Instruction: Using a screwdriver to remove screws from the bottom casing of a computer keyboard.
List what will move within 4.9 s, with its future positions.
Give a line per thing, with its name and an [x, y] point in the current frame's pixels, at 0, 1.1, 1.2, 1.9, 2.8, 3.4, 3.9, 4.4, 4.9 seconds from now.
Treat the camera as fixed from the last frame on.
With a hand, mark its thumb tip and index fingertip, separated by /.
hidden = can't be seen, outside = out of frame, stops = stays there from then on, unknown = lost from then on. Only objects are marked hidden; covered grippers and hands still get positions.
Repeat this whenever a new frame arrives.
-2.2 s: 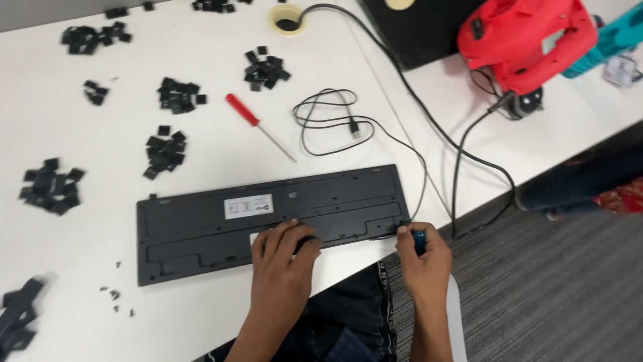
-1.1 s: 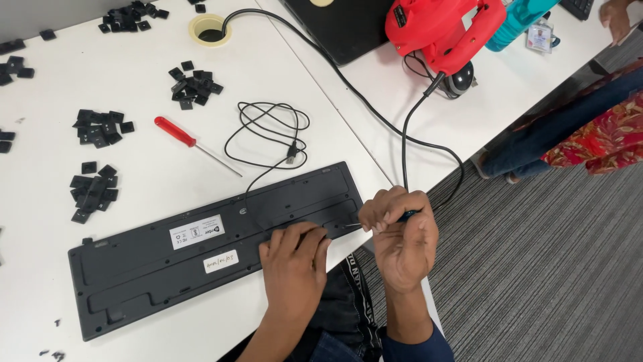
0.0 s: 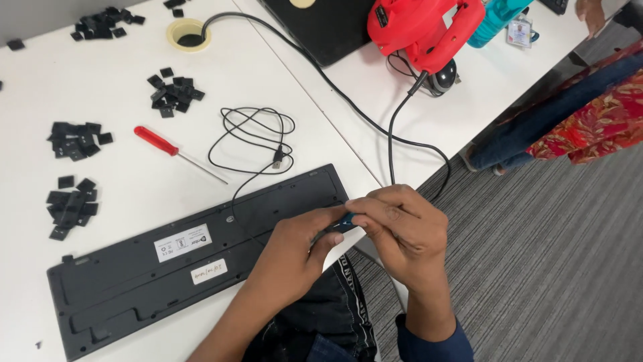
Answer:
blue-handled screwdriver: [344, 223] [376, 236] [374, 234] [363, 229] [360, 231] [358, 231] [362, 231] [361, 231] [396, 230]
left hand: [346, 233]/[347, 210] [363, 239]/[369, 239] [364, 237]/[373, 235] [372, 240]/[356, 226] [375, 247]/[382, 226] [369, 246]/[367, 236] [374, 249]/[379, 230] [365, 255]/[374, 230] [331, 236]/[332, 239]
right hand: [355, 214]/[357, 200] [380, 238]/[369, 224] [378, 236]/[368, 225] [377, 232]/[383, 212] [375, 229]/[378, 205] [366, 236]/[368, 214] [373, 237]/[378, 220] [370, 236]/[379, 219] [427, 231]/[434, 221]

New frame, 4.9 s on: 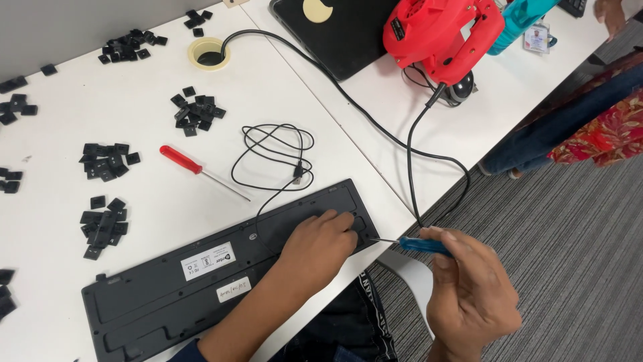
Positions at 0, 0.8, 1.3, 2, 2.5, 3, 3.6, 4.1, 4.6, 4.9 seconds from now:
blue-handled screwdriver: [407, 243] [358, 262] [337, 263] [325, 267] [335, 262] [327, 264] [342, 264] stops
left hand: [340, 247]/[340, 250] [113, 357]/[94, 360] unknown
right hand: [439, 243]/[446, 233] [378, 261]/[395, 242] [360, 257]/[364, 244] [333, 271]/[339, 262] [337, 270]/[345, 254] [344, 273]/[339, 260] [360, 268]/[357, 253] [360, 263]/[361, 253] [355, 270]/[362, 264] [348, 280]/[357, 264]

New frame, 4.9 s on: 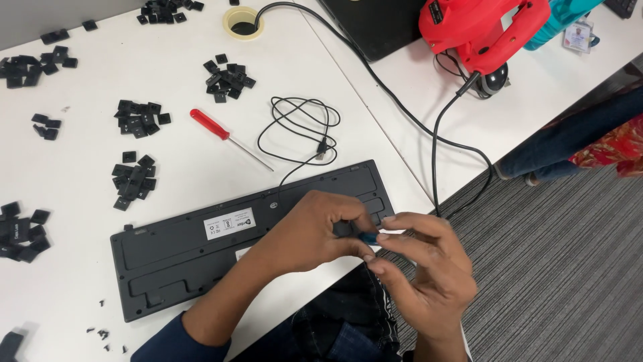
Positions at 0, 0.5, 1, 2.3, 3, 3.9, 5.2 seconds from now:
black keyboard with keycaps removed: [251, 238] [251, 238] [251, 238] [251, 238] [251, 238] [241, 235] [235, 224]
blue-handled screwdriver: [367, 237] [374, 238] [374, 239] [399, 236] [419, 238] [399, 203] hidden
left hand: [376, 261]/[368, 243] [376, 257]/[354, 237] [378, 255]/[380, 234] [335, 243]/[337, 244] [335, 239]/[334, 240] [249, 281]/[236, 184] [223, 251]/[236, 236]
right hand: [374, 256]/[385, 240] [385, 244]/[387, 235] [385, 246]/[381, 223] [417, 241]/[429, 226] [442, 223]/[449, 208] [365, 209]/[378, 173] [369, 192]/[371, 180]

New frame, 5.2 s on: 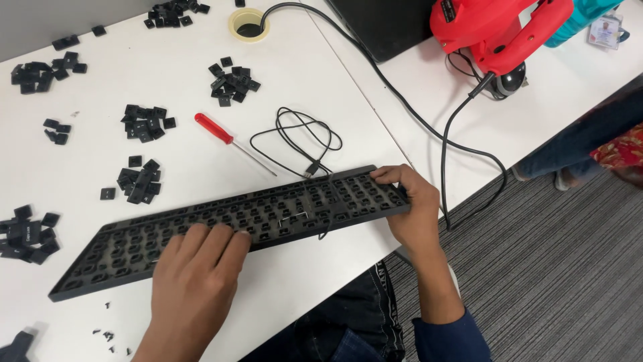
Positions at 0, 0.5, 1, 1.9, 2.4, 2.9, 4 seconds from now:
black keyboard with keycaps removed: [239, 223] [236, 216] [221, 192] [242, 213] [250, 227] [243, 234] [243, 234]
blue-handled screwdriver: hidden [403, 186] [408, 187] [364, 226] [373, 235] [322, 286] [318, 250]
left hand: [227, 251]/[239, 237] [228, 236]/[237, 221] [221, 192]/[211, 170] [241, 186]/[237, 176] [254, 210]/[250, 188] [208, 288]/[222, 273] outside/[1, 347]
right hand: [378, 190]/[380, 178] [376, 177]/[383, 152] [372, 178]/[384, 167] [348, 212]/[350, 208] [346, 222]/[348, 216] [282, 284]/[281, 262] [282, 246]/[286, 237]

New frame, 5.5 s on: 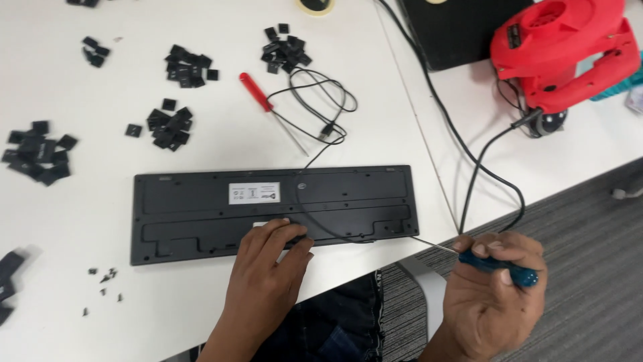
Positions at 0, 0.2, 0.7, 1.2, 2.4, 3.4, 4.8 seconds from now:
blue-handled screwdriver: [470, 258] [498, 264] [505, 256] [480, 247] [461, 243] [465, 254] [463, 249]
left hand: [309, 257]/[310, 242] [347, 259]/[354, 242] [380, 249]/[379, 241] [368, 251]/[365, 243] [454, 254]/[461, 242] [446, 266]/[447, 264] [461, 271]/[445, 246]
right hand: [508, 269]/[496, 259] [524, 278]/[521, 256] [565, 288]/[518, 245] [532, 264]/[489, 253] [471, 255]/[477, 244] [467, 265]/[474, 251] [466, 262]/[483, 250]

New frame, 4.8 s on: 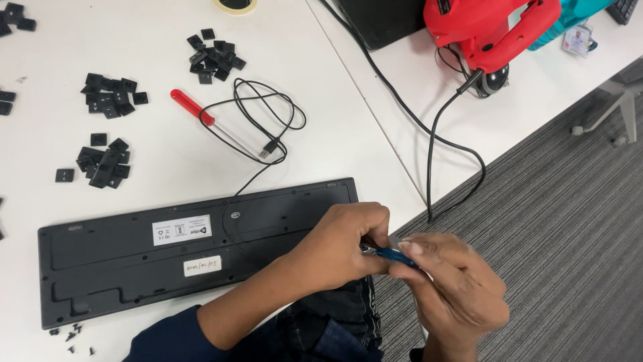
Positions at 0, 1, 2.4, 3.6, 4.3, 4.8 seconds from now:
blue-handled screwdriver: [388, 254] [387, 249] [420, 254] [342, 224] [266, 174] [211, 200]
left hand: [398, 272]/[380, 247] [393, 271]/[395, 244] [358, 246]/[354, 244] outside outside outside
right hand: [392, 268]/[407, 253] [402, 260]/[411, 248] [459, 266]/[477, 266] [393, 203]/[371, 200] [261, 92]/[246, 98] [170, 87]/[158, 101]

